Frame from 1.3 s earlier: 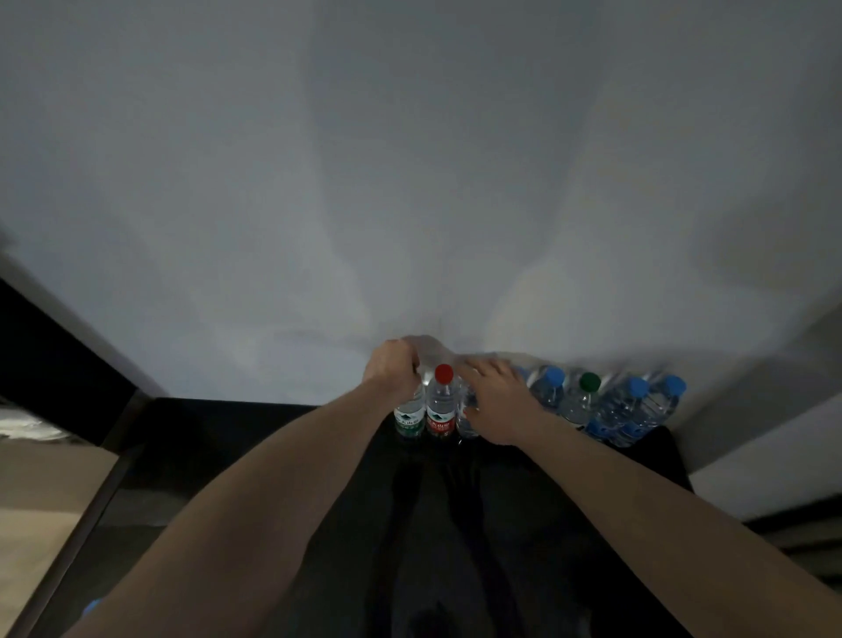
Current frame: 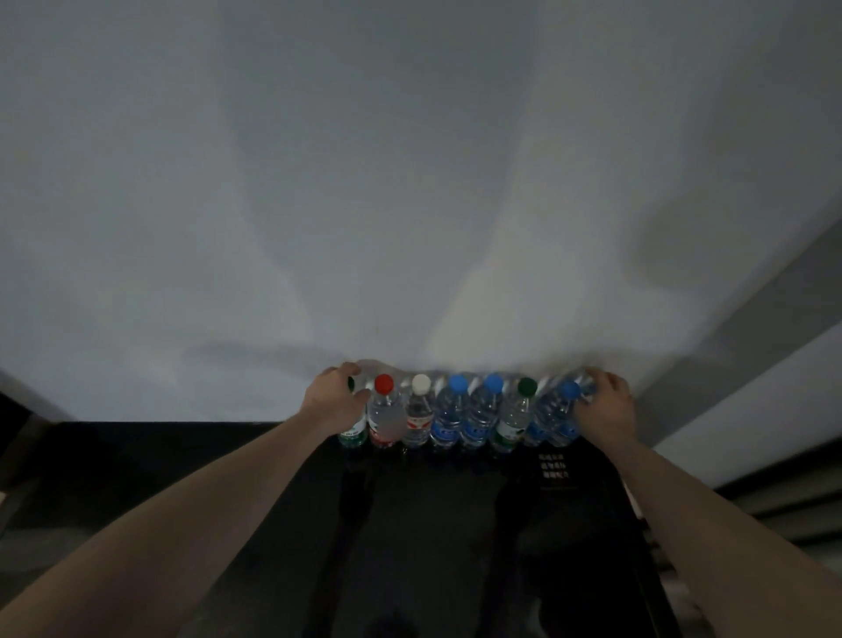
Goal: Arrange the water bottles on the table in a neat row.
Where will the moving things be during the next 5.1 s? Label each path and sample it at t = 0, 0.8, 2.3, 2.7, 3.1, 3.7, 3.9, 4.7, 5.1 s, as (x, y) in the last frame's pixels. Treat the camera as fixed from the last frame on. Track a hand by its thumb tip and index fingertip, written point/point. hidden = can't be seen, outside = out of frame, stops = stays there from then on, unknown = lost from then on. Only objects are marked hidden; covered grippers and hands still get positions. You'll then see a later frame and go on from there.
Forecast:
small blue-capped water bottle: outside outside outside outside outside outside outside (136, 531) (211, 488)
left hand: (364, 387)/(356, 364) (359, 388)/(361, 372) (268, 471)/(277, 435) outside/(18, 608) outside outside outside (146, 494)/(148, 480) (227, 436)/(202, 432)
right hand: (580, 408)/(584, 378) (562, 402)/(562, 377) (459, 468)/(458, 424) (277, 604)/(276, 541) outside outside outside (314, 593)/(329, 520) (355, 536)/(364, 472)

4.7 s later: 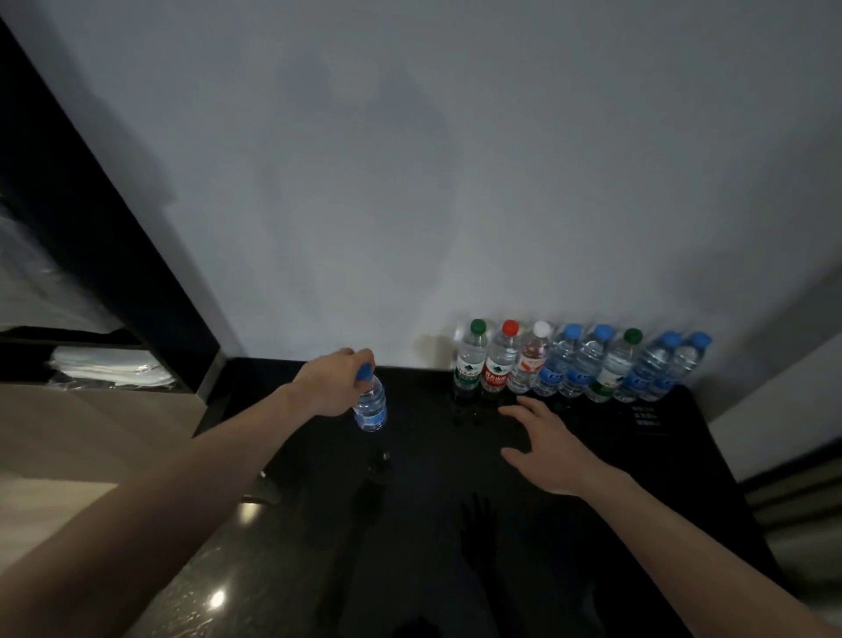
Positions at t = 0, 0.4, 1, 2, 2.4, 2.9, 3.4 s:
small blue-capped water bottle: (370, 400) (412, 378) (444, 349) (460, 338) (467, 339) (472, 341) (484, 334)
left hand: (369, 379)/(368, 370) (413, 348)/(392, 345) (424, 348)/(438, 331) (449, 342)/(457, 324) (463, 316)/(463, 334) (476, 311)/(457, 332) (485, 318)/(457, 315)
right hand: (501, 449)/(500, 406) (525, 414)/(523, 375) (544, 355)/(536, 329) (571, 330)/(567, 307) (673, 360)/(697, 333) (668, 348)/(697, 327) (659, 365)/(693, 333)

